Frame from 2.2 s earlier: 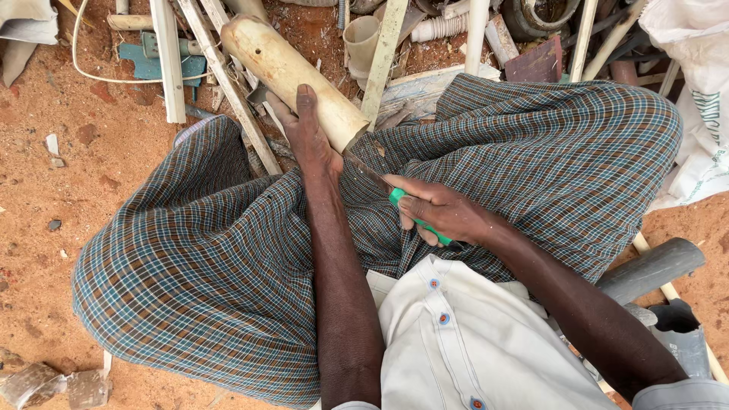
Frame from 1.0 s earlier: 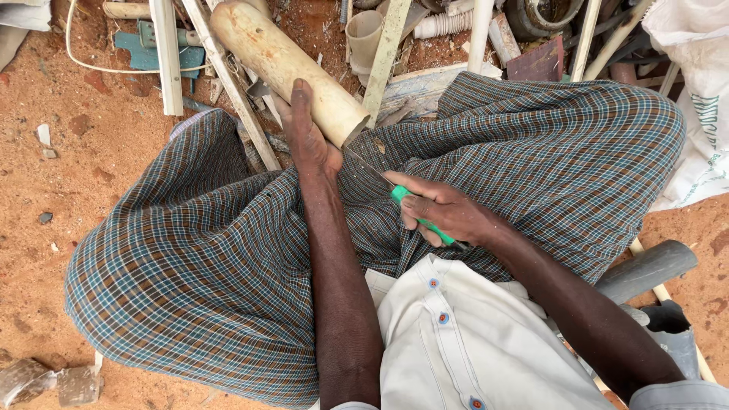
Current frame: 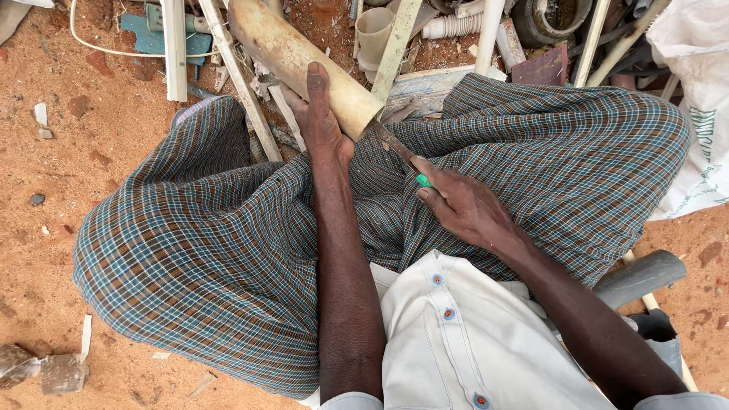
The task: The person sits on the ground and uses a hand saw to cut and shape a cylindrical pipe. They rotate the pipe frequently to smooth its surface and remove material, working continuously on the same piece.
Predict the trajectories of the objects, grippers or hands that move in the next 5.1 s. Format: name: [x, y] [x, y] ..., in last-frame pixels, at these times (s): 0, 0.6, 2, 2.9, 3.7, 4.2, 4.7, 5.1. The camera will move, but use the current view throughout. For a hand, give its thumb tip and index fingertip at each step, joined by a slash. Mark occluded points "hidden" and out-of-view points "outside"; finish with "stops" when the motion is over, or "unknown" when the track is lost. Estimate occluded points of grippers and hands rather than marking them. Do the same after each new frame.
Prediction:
stained cream plastic pipe section: [302, 66] [296, 67] [272, 86] [274, 82] [277, 68] [261, 68] [269, 63] [270, 71]
green-handled saw blade: [419, 175] [418, 191] [402, 183] [417, 185] [410, 197] [414, 191] [415, 194] [405, 206]
left hand: [315, 74]/[283, 82] [316, 75]/[292, 74] [293, 82]/[253, 98] [293, 78]/[253, 86] [291, 78]/[256, 73] [274, 84]/[250, 81] [270, 82]/[266, 75] [266, 88]/[264, 77]
right hand: [417, 193]/[410, 150] [425, 208]/[422, 174] [412, 210]/[407, 177] [418, 198]/[412, 164] [417, 202]/[401, 179] [417, 200]/[402, 177] [418, 199]/[402, 179] [411, 211]/[394, 189]

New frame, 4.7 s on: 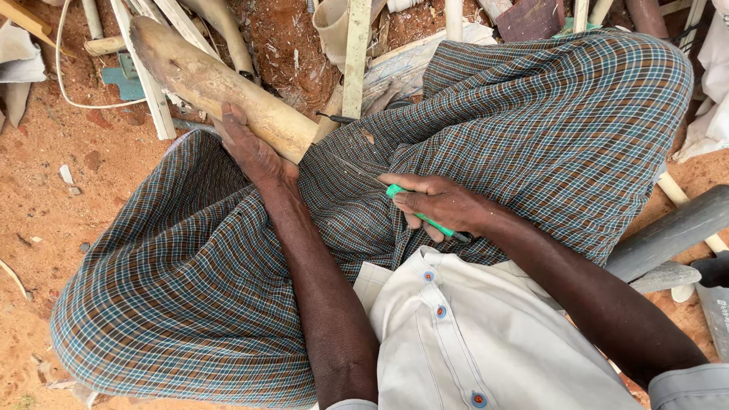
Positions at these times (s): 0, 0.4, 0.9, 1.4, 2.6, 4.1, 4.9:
stained cream plastic pipe section: [223, 91] [226, 99] [231, 97] [232, 94] [238, 99] [245, 105] [111, 73]
green-handled saw blade: [392, 190] [385, 204] [376, 195] [374, 174] [373, 156] [385, 163] [395, 145]
left hand: [225, 111]/[228, 101] [221, 119]/[226, 103] [220, 112]/[230, 101] [226, 111]/[229, 99] [238, 103]/[218, 121] [243, 101]/[219, 118] [178, 70]/[122, 81]
right hand: [393, 196]/[379, 176] [389, 209]/[373, 187] [384, 196]/[371, 177] [376, 187]/[366, 155] [370, 169]/[359, 139] [399, 182]/[388, 158] [399, 159]/[391, 129]

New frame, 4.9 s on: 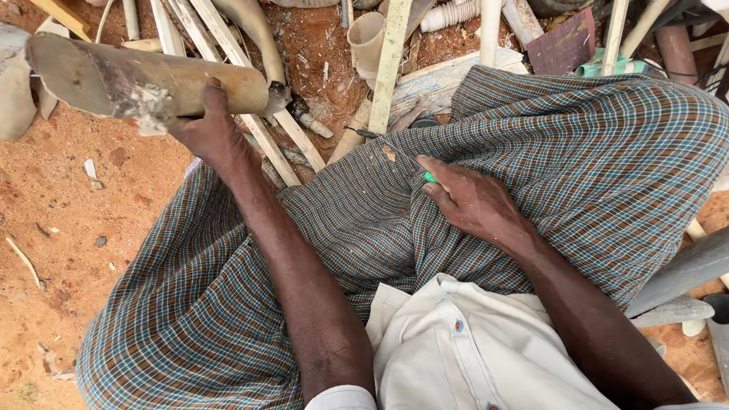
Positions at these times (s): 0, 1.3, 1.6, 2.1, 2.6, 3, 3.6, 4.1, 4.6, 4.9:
stained cream plastic pipe section: [148, 83] [199, 69] [241, 89] [257, 93] [292, 94] [293, 92] [295, 100] [282, 108] [289, 109] [304, 102]
green-handled saw blade: [425, 174] [417, 164] [419, 175] [406, 180] [399, 164] [387, 192] [392, 191] [387, 202] [381, 200] [390, 180]
left hand: [213, 84]/[157, 89] [224, 69]/[198, 77] [210, 102]/[224, 76] [252, 98]/[254, 87] [287, 98]/[262, 91] [285, 104]/[264, 95] [278, 108]/[274, 91] [260, 107]/[247, 97] [268, 112]/[274, 93] [305, 108]/[313, 90]
right hand: [428, 189]/[423, 157] [421, 182]/[415, 147] [418, 192]/[414, 155] [410, 197]/[404, 159] [408, 188]/[399, 154] [398, 205]/[383, 178] [393, 209]/[381, 175] [393, 210]/[377, 183] [393, 204]/[377, 179] [383, 194]/[377, 161]

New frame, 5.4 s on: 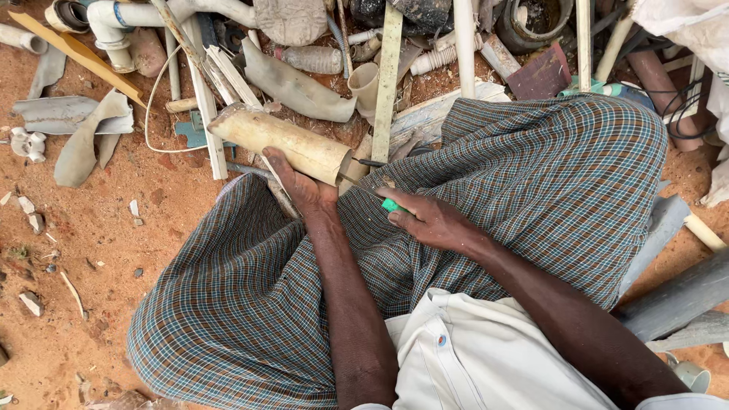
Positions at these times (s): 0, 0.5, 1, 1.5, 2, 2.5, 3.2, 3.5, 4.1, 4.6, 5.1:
stained cream plastic pipe section: [280, 142] [299, 133] [299, 130] [294, 125] [308, 123] [300, 126] [308, 134] [315, 136] [306, 147] [318, 147] [312, 135]
green-handled saw blade: [386, 203] [382, 186] [378, 202] [372, 204] [387, 177] [387, 178] [388, 178] [386, 193] [385, 203] [382, 190] [378, 194]
left hand: [269, 155]/[276, 145] [302, 140]/[290, 131] [293, 145]/[306, 128] [289, 146]/[304, 115] [300, 134]/[296, 125] [293, 138]/[304, 128] [301, 138]/[302, 131] [295, 142]/[288, 132] [276, 149]/[290, 130] [300, 143]/[301, 131] [294, 142]/[303, 126]
right hand: [386, 215]/[374, 183] [376, 204]/[371, 177] [383, 205]/[376, 209] [386, 202]/[373, 211] [387, 192]/[393, 177] [393, 202]/[397, 180] [389, 198]/[393, 181] [391, 205]/[389, 182] [389, 207]/[385, 212] [388, 202]/[383, 188] [386, 204]/[380, 206]

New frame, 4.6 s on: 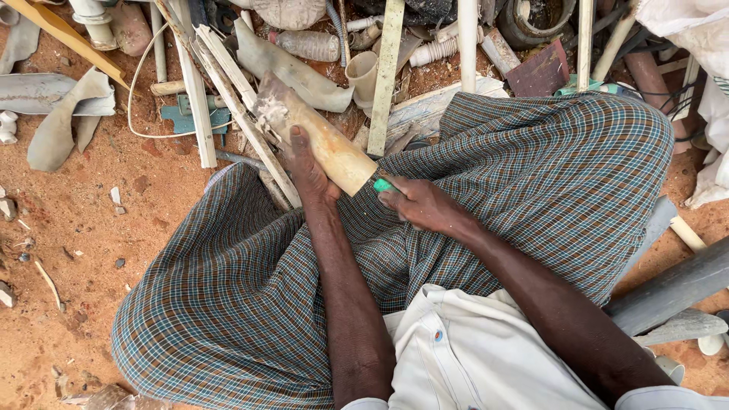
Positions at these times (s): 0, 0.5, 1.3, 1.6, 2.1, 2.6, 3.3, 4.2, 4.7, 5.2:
stained cream plastic pipe section: [314, 137] [309, 124] [164, 80] [193, 58] [271, 73] [293, 102] [349, 116] [372, 127] [348, 126] [345, 130]
green-handled saw blade: [379, 183] [375, 188] [406, 146] [428, 124] [407, 147] [414, 141] [411, 121] [431, 119] [398, 147] [385, 145]
left hand: [296, 132]/[297, 120] [291, 131]/[300, 114] [230, 107]/[183, 123] [260, 85]/[210, 95] [300, 76]/[248, 77] [256, 104]/[276, 80] [308, 109]/[344, 89] [330, 129]/[362, 112] [334, 129]/[336, 109] [334, 131]/[310, 114]
right hand: [385, 197]/[380, 182] [383, 198]/[376, 200] [411, 170]/[411, 151] [435, 150]/[426, 138] [419, 171]/[414, 155] [417, 167]/[412, 144] [403, 162]/[409, 119] [417, 163]/[428, 122] [401, 185]/[408, 136] [397, 166]/[398, 127]

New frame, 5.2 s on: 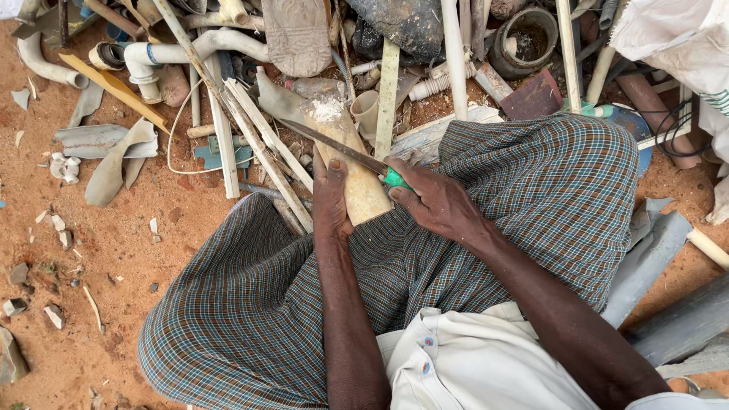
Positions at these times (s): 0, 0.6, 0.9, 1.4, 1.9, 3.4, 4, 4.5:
stained cream plastic pipe section: [349, 161] [346, 174] [350, 170] [340, 171] [348, 168] [354, 165] [367, 163] [369, 153]
green-handled saw blade: [382, 171] [373, 144] [376, 139] [365, 173] [367, 149] [372, 162] [386, 167] [405, 117]
left hand: [336, 161]/[318, 149] [345, 166]/[324, 147] [356, 173]/[327, 150] [365, 170]/[332, 145] [365, 177]/[342, 155] [373, 180]/[344, 158] [391, 179]/[355, 156] [388, 177]/[346, 146]
right hand: [393, 189]/[393, 154] [386, 166]/[384, 142] [380, 154]/[376, 129] [382, 171]/[376, 145] [377, 172]/[371, 143] [387, 175]/[379, 146] [395, 170]/[390, 142] [412, 152]/[416, 126]

